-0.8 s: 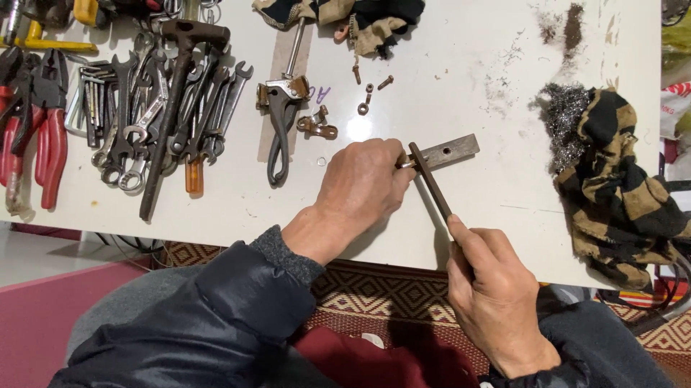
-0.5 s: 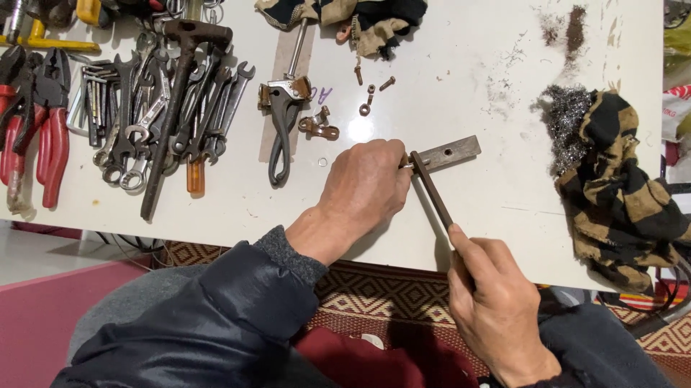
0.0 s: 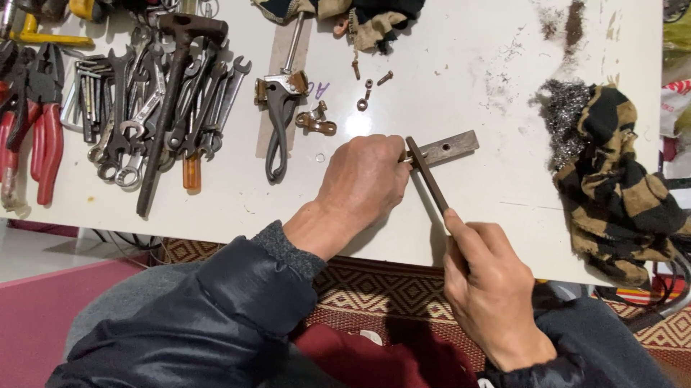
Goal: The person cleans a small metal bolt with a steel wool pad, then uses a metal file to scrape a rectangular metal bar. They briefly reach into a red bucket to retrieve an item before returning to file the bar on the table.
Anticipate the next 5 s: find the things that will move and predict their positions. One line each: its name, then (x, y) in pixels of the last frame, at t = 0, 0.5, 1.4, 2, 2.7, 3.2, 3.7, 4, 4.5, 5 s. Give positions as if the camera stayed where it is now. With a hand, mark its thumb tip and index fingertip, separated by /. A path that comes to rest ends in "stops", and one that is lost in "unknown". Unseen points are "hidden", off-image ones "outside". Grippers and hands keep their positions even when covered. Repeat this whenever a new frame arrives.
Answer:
long dark metal file: (432, 185) (433, 188) (434, 196) (435, 186) (434, 188) (436, 186) (434, 198) (433, 196) (448, 192) (480, 197)
small silver bolt: (407, 157) (408, 158) (408, 160) (410, 159) (408, 160) (408, 160) (409, 160) (410, 160) (411, 160) (420, 137)
left hand: (400, 161)/(386, 174) (401, 161)/(386, 177) (399, 162)/(387, 175) (399, 163)/(389, 174) (398, 162)/(389, 173) (401, 165)/(390, 172) (398, 163)/(389, 172) (398, 164)/(389, 173) (401, 166)/(386, 175) (409, 151)/(406, 157)
right hand: (450, 241)/(449, 216) (450, 245)/(450, 218) (451, 251)/(450, 225) (456, 246)/(451, 216) (451, 245)/(450, 216) (455, 245)/(451, 216) (455, 252)/(450, 227) (455, 250)/(450, 223) (467, 252)/(467, 220) (475, 247)/(490, 216)

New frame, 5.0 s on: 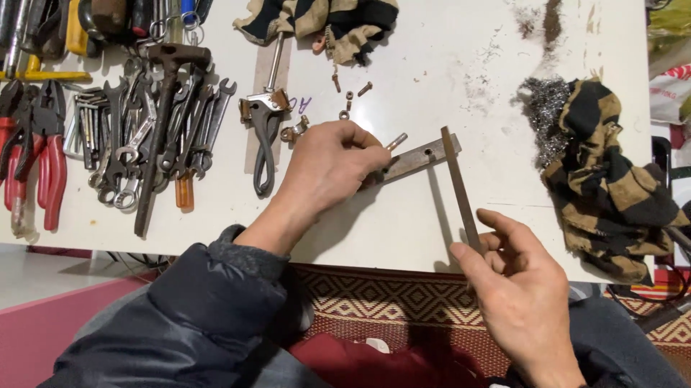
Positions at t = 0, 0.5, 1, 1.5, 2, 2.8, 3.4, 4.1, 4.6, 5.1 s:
long dark metal file: (462, 197) (451, 179) (460, 162) (459, 156) (422, 169) (450, 189) (416, 193) (407, 192) (405, 195) (404, 205)
small silver bolt: (394, 143) (405, 160) (435, 168) (430, 177) (409, 169) (380, 158) (383, 169) stops
left hand: (384, 157)/(382, 163) (399, 165)/(395, 171) (421, 185)/(419, 184) (426, 182)/(425, 171) (414, 194)/(416, 193) (364, 156)/(368, 162) (372, 172)/(364, 173) (374, 173)/(366, 177) stops
right hand: (459, 248)/(475, 216) (422, 207)/(423, 199) (435, 178)/(430, 182) (429, 188)/(434, 191) (424, 207)/(427, 193) (457, 226)/(462, 203) (433, 240)/(433, 206) (424, 243)/(418, 208) (425, 244)/(417, 211) (421, 252)/(418, 219)

